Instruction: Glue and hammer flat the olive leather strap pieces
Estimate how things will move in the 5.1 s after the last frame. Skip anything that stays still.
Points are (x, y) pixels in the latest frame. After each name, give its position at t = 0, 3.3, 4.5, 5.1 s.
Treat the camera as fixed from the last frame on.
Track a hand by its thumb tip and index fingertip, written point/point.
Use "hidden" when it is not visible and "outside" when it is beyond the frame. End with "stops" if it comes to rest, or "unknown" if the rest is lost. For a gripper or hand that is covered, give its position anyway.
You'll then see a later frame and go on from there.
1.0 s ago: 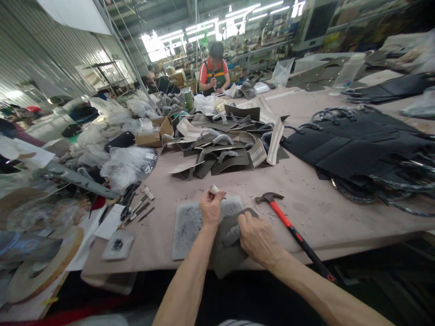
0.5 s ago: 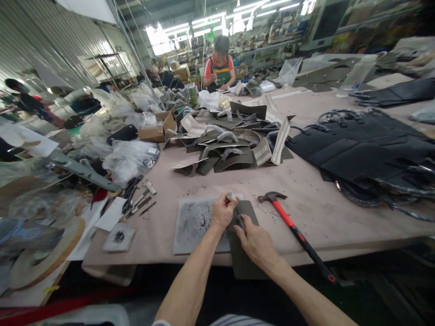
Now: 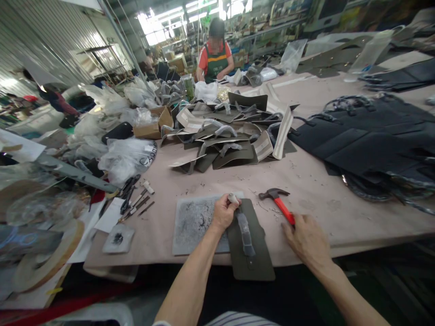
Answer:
red and black claw hammer: (291, 220) (273, 199) (273, 199) (299, 218)
cylindrical metal punch: (232, 199) hidden (209, 200) (223, 197)
olive leather panel with handle: (187, 164) (187, 164) (241, 233) (242, 234)
left hand: (239, 202)/(238, 201) (223, 204)/(224, 203) (216, 200)/(214, 199) (229, 198)/(228, 197)
right hand: (285, 220)/(292, 217) (180, 184)/(178, 178) (251, 255)/(249, 255) (299, 227)/(306, 222)

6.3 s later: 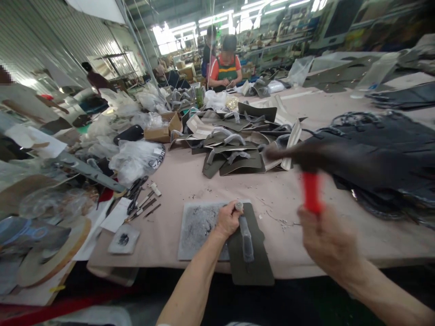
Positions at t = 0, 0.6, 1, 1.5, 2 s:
red and black claw hammer: (297, 228) (288, 221) (298, 232) stops
cylindrical metal punch: (238, 207) (239, 207) (218, 194) (232, 202) (236, 205)
left hand: (240, 211)/(243, 209) (240, 213)/(243, 209) (226, 193)/(223, 194) (241, 206)/(238, 204) (241, 210)/(241, 207)

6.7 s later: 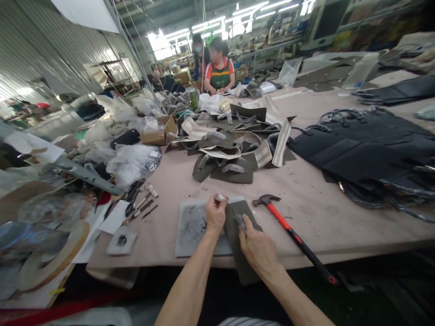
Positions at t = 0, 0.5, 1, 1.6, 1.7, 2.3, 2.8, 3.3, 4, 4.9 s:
red and black claw hammer: (287, 228) (287, 228) (287, 228) (287, 227) (289, 227) (277, 206) (271, 220) (283, 220) (287, 224) (287, 224)
cylindrical metal punch: (219, 198) (227, 202) (230, 204) (231, 204) (232, 205) (234, 207) (235, 209) (235, 208) (218, 191) (229, 201)
olive leather panel with handle: (245, 237) (242, 240) (243, 240) (243, 243) (244, 244) (246, 244) (246, 244) (245, 242) (245, 220) (246, 238)
left hand: (226, 199)/(224, 197) (236, 205)/(232, 203) (237, 207)/(235, 206) (237, 210)/(237, 209) (238, 210)/(238, 209) (237, 212)/(240, 210) (237, 213)/(240, 210) (239, 214)/(240, 209) (229, 193)/(226, 192) (237, 203)/(235, 202)
right hand: (242, 228)/(245, 217) (232, 234)/(238, 222) (234, 235)/(237, 231) (276, 227)/(281, 220) (287, 229)/(292, 226) (273, 213)/(282, 223) (271, 219)/(280, 228) (278, 228)/(277, 219) (252, 220)/(252, 220) (240, 227)/(243, 226)

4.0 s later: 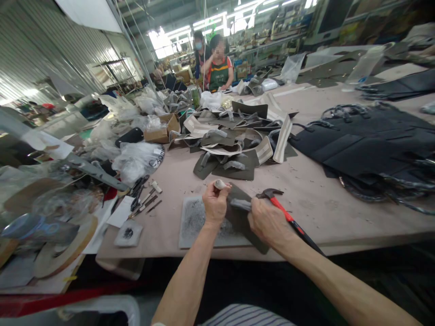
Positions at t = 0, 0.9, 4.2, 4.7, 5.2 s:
cylindrical metal punch: (219, 186) (230, 196) hidden (229, 197) (224, 197)
olive leather panel with handle: (245, 214) (246, 231) hidden hidden hidden
olive leather panel with handle: (222, 150) (222, 150) (222, 150) (217, 151) (239, 154)
left hand: (230, 187)/(227, 187) (237, 198)/(235, 197) (233, 198)/(233, 199) (233, 199)/(233, 200) (229, 197)/(229, 197)
right hand: (251, 213)/(252, 213) (240, 220)/(243, 220) (199, 198)/(197, 195) (211, 160)/(214, 156) (247, 154)/(250, 158)

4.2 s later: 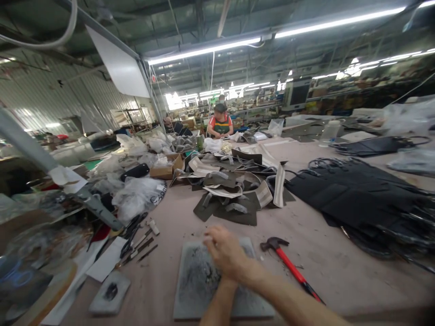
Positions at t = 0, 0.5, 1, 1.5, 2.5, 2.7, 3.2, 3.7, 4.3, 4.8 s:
red and black claw hammer: (291, 267) (291, 267) (291, 267) (291, 267) (301, 275) (304, 285) (284, 253) (290, 259) (303, 276) (303, 276)
cylindrical metal punch: hidden (234, 244) (230, 244) (231, 240) (242, 243) (246, 243) (246, 247) (247, 246) (242, 244) (236, 236)
olive leather panel with handle: (223, 192) (221, 191) (242, 197) (261, 292) (262, 291) (262, 291) (262, 295) (261, 291) (261, 291) (268, 303)
left hand: (239, 245)/(239, 247) (239, 246)/(238, 248) (235, 244)/(234, 244) (240, 240)/(235, 236) (247, 249)/(248, 247) (249, 251)/(252, 249) (249, 252)/(251, 251) (250, 254)/(253, 252) (250, 248)/(247, 245) (246, 237)/(242, 236)
right hand: (206, 244)/(203, 240) (215, 201)/(218, 197) (251, 199)/(254, 203) (275, 292)/(273, 281) (298, 282)/(302, 275) (299, 287)/(300, 286) (282, 254)/(294, 265) (291, 267)/(298, 276) (263, 301)/(254, 298) (253, 270)/(254, 261)

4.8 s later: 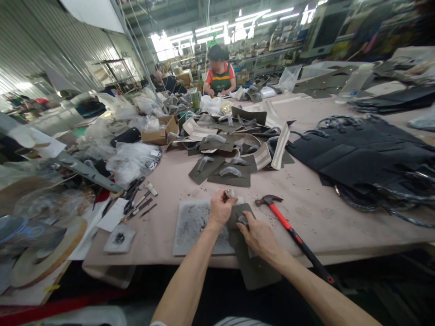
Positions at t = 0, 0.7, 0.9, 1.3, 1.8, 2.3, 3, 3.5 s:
red and black claw hammer: (287, 226) (285, 222) (286, 223) (284, 233) (291, 216) (286, 223) (287, 204) hidden
cylindrical metal punch: (228, 195) (234, 204) (234, 204) (234, 204) (237, 201) (236, 202) (239, 207) (239, 208)
left hand: (238, 195)/(234, 195) (241, 207)/(240, 207) (240, 208)/(241, 208) (240, 210)/(240, 207) (242, 206)/(241, 206) (243, 207)/(241, 207) (242, 211)/(244, 211) (241, 213)/(243, 213)
right hand: (242, 222)/(244, 215) (281, 220)/(288, 216) (284, 225)/(289, 225) (272, 228)/(277, 230) (281, 212)/(286, 226) (277, 225)/(284, 237) (279, 212)/(287, 222) unknown

